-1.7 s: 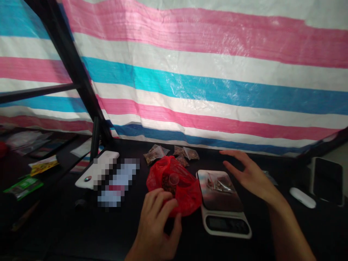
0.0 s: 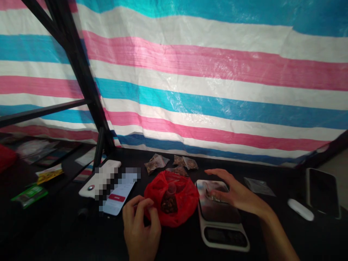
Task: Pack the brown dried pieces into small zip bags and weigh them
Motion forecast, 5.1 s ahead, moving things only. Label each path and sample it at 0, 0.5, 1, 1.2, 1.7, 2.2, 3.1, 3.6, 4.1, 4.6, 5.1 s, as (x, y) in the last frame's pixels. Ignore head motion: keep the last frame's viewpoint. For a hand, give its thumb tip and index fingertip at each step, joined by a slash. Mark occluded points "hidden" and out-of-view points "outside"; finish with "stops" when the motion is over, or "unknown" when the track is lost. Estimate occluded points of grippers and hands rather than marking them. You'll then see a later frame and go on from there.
small filled zip bag: (215, 194) (217, 193) (217, 187) (214, 175) (185, 169) (186, 174) (190, 182) (188, 182) (206, 163) (194, 167) (194, 167)
small clear zip bag: (259, 187) (259, 187) (259, 187) (259, 187) (259, 187) (259, 187) (259, 187) (259, 187) (259, 187) (259, 187) (254, 183)
left hand: (150, 204)/(153, 204) (147, 203)/(150, 203) (148, 205)/(152, 207) (170, 202)/(176, 201) (181, 163)/(186, 167) (180, 168)/(183, 177) (184, 175)/(186, 176) (184, 176)/(186, 180) (156, 163)/(158, 155) (162, 166)/(164, 160) (168, 171)/(171, 165)
right hand: (210, 190)/(205, 172) (217, 204)/(209, 183) (216, 193)/(213, 185) (210, 178)/(210, 175) (190, 167)/(189, 163) (191, 168)/(192, 173) (188, 173)/(190, 181) (186, 175)/(187, 182) (206, 162)/(208, 160) (230, 158)/(228, 159) (248, 180)/(250, 178)

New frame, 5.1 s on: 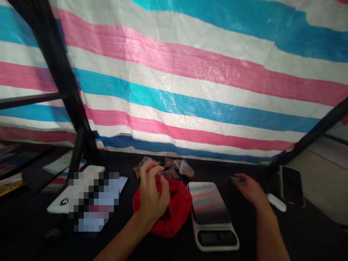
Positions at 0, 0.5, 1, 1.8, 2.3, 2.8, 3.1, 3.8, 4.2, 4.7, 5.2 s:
small clear zip bag: (239, 182) (182, 178) (181, 180) (157, 196) (156, 220) (155, 239) (152, 220) (143, 220) (143, 213) (121, 231) (147, 227)
small clear plastic cup: hidden hidden hidden hidden (173, 196) (174, 195) (176, 198) (169, 207) (170, 206) (165, 206) (160, 216)
red plastic bag of dried pieces: (164, 207) (164, 207) (164, 207) (164, 207) (164, 207) (164, 207) (164, 207) (167, 208) (170, 206) (157, 208) (157, 208)
left hand: (160, 176)/(164, 170) (189, 195)/(187, 169) (177, 186)/(185, 171) (163, 195)/(158, 174) unknown
right hand: (234, 180)/(235, 177) (187, 183)/(187, 175) (189, 181)/(184, 177) (175, 198)/(179, 204) (175, 204)/(167, 191) (177, 203)/(172, 195) (181, 207)/(172, 199) (170, 214)/(170, 205) (167, 208)/(167, 202) (170, 210)/(166, 200) (161, 229)/(152, 216)

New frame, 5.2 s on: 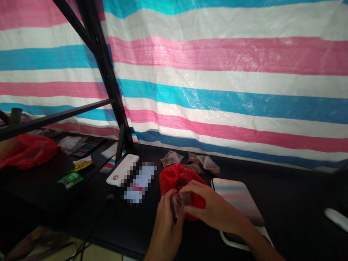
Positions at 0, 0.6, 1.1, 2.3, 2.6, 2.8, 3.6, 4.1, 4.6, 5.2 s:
small clear zip bag: (175, 206) (173, 204) (172, 206) (171, 194) (164, 195) (165, 194) (163, 195) (171, 199) (169, 195) (167, 186)
small clear plastic cup: (185, 199) (181, 203) (181, 202) (198, 189) (197, 186) (195, 186) (196, 181) (199, 188) (195, 187) (190, 190)
red plastic bag of dried pieces: (182, 188) (182, 188) (182, 188) (182, 188) (182, 188) (182, 188) (182, 188) (182, 188) (182, 188) (190, 186)
left hand: (180, 206)/(176, 192) (175, 210)/(175, 189) (178, 209)/(176, 194) (174, 197)/(173, 191) (173, 198)/(170, 188) (174, 198)/(170, 188) (173, 192)/(168, 186) (179, 196)/(173, 192) (179, 194)/(169, 187) (178, 186)/(171, 179)
right hand: (187, 209)/(179, 198) (181, 215)/(177, 201) (182, 213)/(177, 201) (198, 193)/(192, 188) (195, 187)/(190, 181) (194, 187)/(189, 180) (194, 184)/(190, 178) (197, 186)/(190, 183) (192, 190)/(189, 186) (188, 193)/(187, 188)

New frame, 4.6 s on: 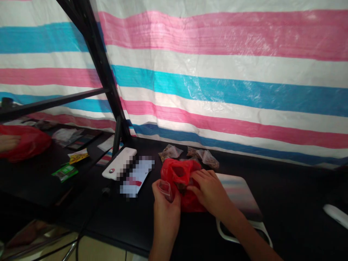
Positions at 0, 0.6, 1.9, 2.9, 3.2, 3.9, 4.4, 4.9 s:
small clear zip bag: (166, 191) (164, 181) (172, 195) (170, 208) (169, 198) (170, 204) (172, 210) (166, 210)
small clear plastic cup: (193, 183) (188, 186) (174, 191) (193, 177) (197, 170) (195, 177) (199, 179) (194, 186)
red plastic bag of dried pieces: (184, 185) (189, 185) (175, 182) (175, 182) (177, 188) (182, 190) (184, 196) (185, 194)
left hand: (177, 191)/(166, 183) (175, 182)/(169, 175) (178, 192)/(176, 183) (177, 197)/(172, 202) (175, 196)/(172, 195) (179, 200)/(170, 196) (176, 205)/(174, 202) (170, 207)/(169, 206)
right hand: (190, 186)/(187, 182) (186, 189)/(185, 184) (188, 193)/(173, 186) (193, 178)/(190, 171) (195, 172)/(194, 166) (194, 178)/(192, 172) (197, 181)/(194, 174) (201, 187)/(188, 183)

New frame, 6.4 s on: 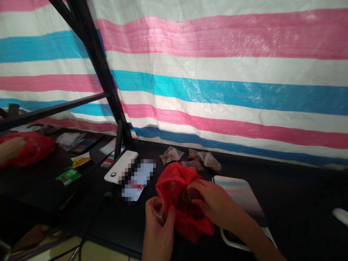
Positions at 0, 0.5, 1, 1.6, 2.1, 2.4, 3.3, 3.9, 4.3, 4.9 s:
small clear zip bag: (159, 212) (167, 226) (167, 228) (160, 181) (173, 168) (177, 179) (175, 167) (176, 168) (172, 171) (176, 174)
small clear plastic cup: (192, 195) (196, 189) (192, 187) (197, 189) (202, 170) (192, 181) (192, 185) (193, 186) (196, 185) (195, 188)
red plastic bag of dried pieces: (183, 200) (189, 204) (183, 202) (188, 190) (190, 179) (187, 180) (186, 174) (185, 176) (187, 177) (192, 177)
left hand: (175, 203)/(163, 199) (183, 212)/(172, 213) (178, 213)/(164, 216) (174, 184)/(169, 175) (184, 169)/(172, 163) (186, 188)/(176, 175) (178, 176)/(178, 164) (181, 180)/(182, 165) (180, 173)/(179, 169) (184, 186)/(187, 169)
right hand: (198, 199)/(189, 194) (201, 190)/(193, 184) (194, 191)/(189, 185) (201, 195)/(197, 194) (206, 176)/(202, 167) (199, 183)/(192, 175) (195, 188)/(188, 180) (194, 189)/(189, 183) (199, 191)/(194, 184) (199, 193)/(191, 187)

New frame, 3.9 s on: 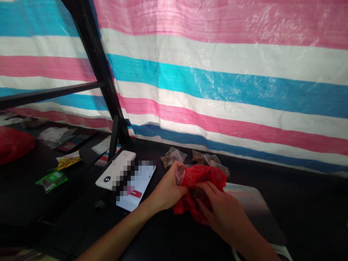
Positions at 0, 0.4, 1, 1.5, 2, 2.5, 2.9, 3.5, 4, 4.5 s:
small clear zip bag: (180, 174) (176, 177) (181, 181) (180, 176) (190, 193) (181, 182) (171, 173) (169, 170) (163, 159) (165, 165)
small clear plastic cup: (199, 194) (203, 193) (202, 197) (203, 188) (196, 189) (209, 180) (205, 190) (206, 187) (210, 182) (210, 181)
red plastic bag of dried pieces: (198, 191) (201, 191) (208, 194) (212, 188) (213, 192) (213, 192) (199, 188) (199, 186) (197, 180) (197, 184)
left hand: (186, 189)/(187, 171) (185, 180)/(183, 174) (190, 196)/(193, 175) (192, 183)/(187, 167) (199, 194)/(201, 188) (185, 186)/(185, 183) (178, 177)/(176, 174) (183, 172)/(173, 167) (179, 165)/(165, 155) (177, 165)/(169, 159)
right hand: (201, 198)/(194, 191) (207, 200)/(199, 192) (207, 204)/(197, 195) (209, 194)/(202, 185) (207, 196)/(192, 187) (215, 185)/(206, 177) (214, 197)/(200, 188) (206, 191)/(205, 184) (210, 184)/(212, 185) (211, 182)/(214, 178)

